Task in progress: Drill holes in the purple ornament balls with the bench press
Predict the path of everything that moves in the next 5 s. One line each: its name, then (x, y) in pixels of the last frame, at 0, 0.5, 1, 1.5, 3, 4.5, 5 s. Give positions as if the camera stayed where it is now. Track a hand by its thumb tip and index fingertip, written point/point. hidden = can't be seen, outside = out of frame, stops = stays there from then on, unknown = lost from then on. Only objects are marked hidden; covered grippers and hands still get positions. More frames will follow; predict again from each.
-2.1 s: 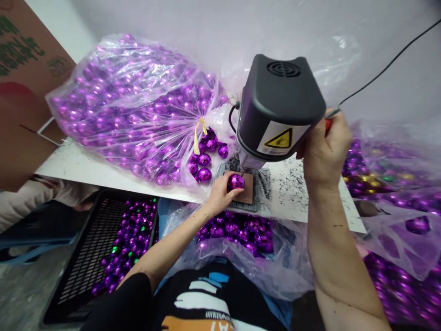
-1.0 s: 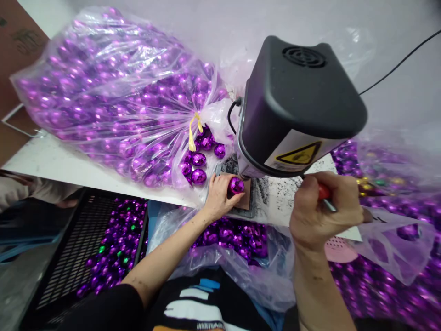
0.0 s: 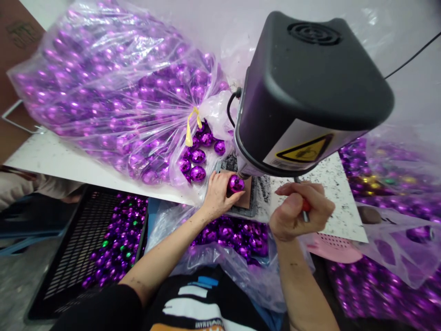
press lever with red grip: (304, 204) (342, 179) (365, 138) (366, 119) (345, 165) (295, 199) (372, 126)
purple ornament ball: (198, 175) (198, 175) (198, 175) (222, 183) (236, 184) (235, 185) (222, 217)
left hand: (243, 190)/(236, 176) (244, 190)/(237, 175) (233, 215)/(231, 190) (224, 181)/(223, 171) (242, 192)/(237, 175) (241, 193)/(236, 175) (226, 228)/(231, 201)
right hand: (290, 195)/(290, 186) (331, 167)/(313, 166) (381, 106)/(346, 148) (360, 88)/(336, 133) (353, 147)/(326, 158) (292, 195)/(288, 185) (378, 91)/(335, 132)

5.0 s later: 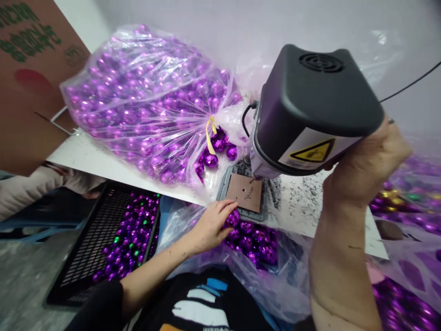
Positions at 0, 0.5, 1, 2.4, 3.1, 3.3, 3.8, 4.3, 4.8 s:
press lever with red grip: (376, 136) (371, 129) (369, 130) (375, 130) (372, 127) (376, 127) (376, 124) (378, 123) (357, 167)
purple ornament ball: (211, 162) (216, 161) (222, 176) (235, 193) (243, 186) (242, 181) (242, 184) (246, 188) (247, 188)
left hand: (236, 229)/(242, 203) (215, 167)/(218, 153) (218, 174)/(225, 170) (242, 202)/(236, 183) (252, 193)/(246, 177) (250, 188)/(243, 171) (249, 188)/(244, 175) (253, 196)/(248, 179) (253, 196)/(249, 179)
right hand: (378, 107)/(343, 141) (370, 109)/(345, 143) (373, 108)/(340, 142) (383, 109)/(345, 141) (385, 106)/(340, 138) (392, 109)/(342, 138) (394, 111)/(350, 139) (395, 112)/(352, 140) (365, 147)/(338, 167)

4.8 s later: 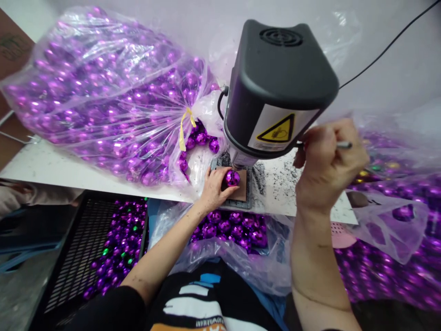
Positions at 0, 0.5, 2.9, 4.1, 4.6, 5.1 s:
press lever with red grip: (322, 144) (292, 180) (333, 107) (335, 102) (329, 127) (307, 175)
purple ornament ball: (214, 145) (214, 145) (208, 149) (231, 179) stops
left hand: (238, 186)/(233, 170) (238, 186)/(232, 171) (213, 153)/(206, 142) (237, 185)/(231, 170) stops
right hand: (327, 124)/(307, 147) (289, 176)/(280, 170) (332, 84)/(304, 118) (335, 85)/(303, 117) (326, 110)/(304, 134) (294, 165)/(287, 169)

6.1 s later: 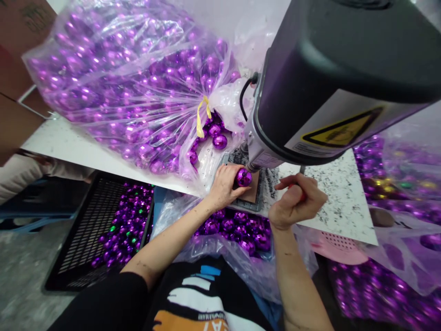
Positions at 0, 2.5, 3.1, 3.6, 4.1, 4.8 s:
press lever with red grip: (298, 188) hidden (372, 170) (323, 189) (322, 187) (317, 189)
purple ornament ball: (220, 142) (240, 177) (243, 178) stops

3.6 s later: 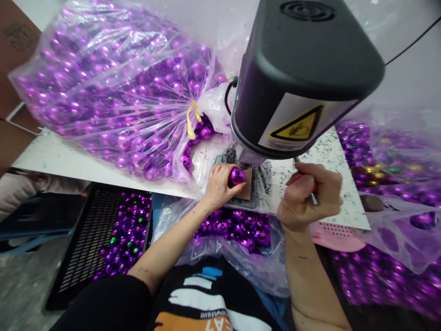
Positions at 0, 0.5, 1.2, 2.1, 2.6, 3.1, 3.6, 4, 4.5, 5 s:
press lever with red grip: (305, 181) (304, 180) (300, 182) (324, 168) (360, 112) (351, 118) (358, 96) (361, 94) stops
purple ornament ball: (236, 177) (237, 177) (237, 177) (237, 176) (222, 212) hidden hidden hidden hidden hidden
purple ornament ball: hidden hidden hidden hidden hidden hidden (215, 166) (223, 177) (227, 173) (236, 177)
left hand: (244, 182)/(238, 170) (242, 181)/(237, 170) (244, 182)/(237, 170) (245, 183)/(237, 170) (232, 222)/(233, 196) (211, 135)/(214, 129) (217, 172)/(218, 156) (231, 181)/(226, 166) (232, 173)/(228, 164) (244, 182)/(237, 167)
right hand: (298, 177)/(294, 164) (304, 176)/(295, 166) (297, 180)/(295, 166) (326, 159)/(305, 153) (370, 82)/(319, 119) (364, 85)/(317, 125) (369, 64)/(312, 108) unknown

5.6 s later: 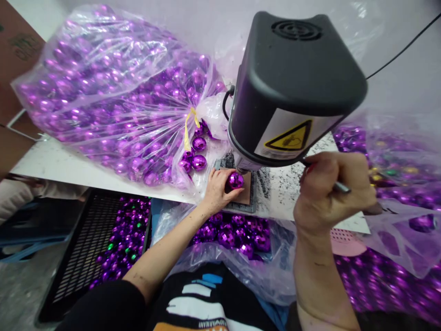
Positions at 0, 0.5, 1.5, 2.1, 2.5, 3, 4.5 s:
press lever with red grip: (320, 174) (299, 186) (293, 188) (322, 168) (350, 127) (346, 127) (335, 152)
purple ornament ball: (235, 181) (235, 182) (234, 181) (235, 182) (215, 216) hidden hidden
purple ornament ball: (199, 163) (199, 163) (199, 163) (199, 163) (199, 163) (206, 164) (236, 182)
left hand: (242, 188)/(236, 173) (242, 188)/(236, 173) (242, 188)/(235, 173) (242, 189)/(236, 173) (225, 221)/(224, 195) (213, 165)/(206, 155) (243, 185)/(236, 174)
right hand: (325, 162)/(305, 166) (299, 184)/(294, 170) (286, 189)/(286, 179) (330, 160)/(304, 156) (361, 101)/(312, 130) (354, 102)/(313, 132) (342, 133)/(316, 155)

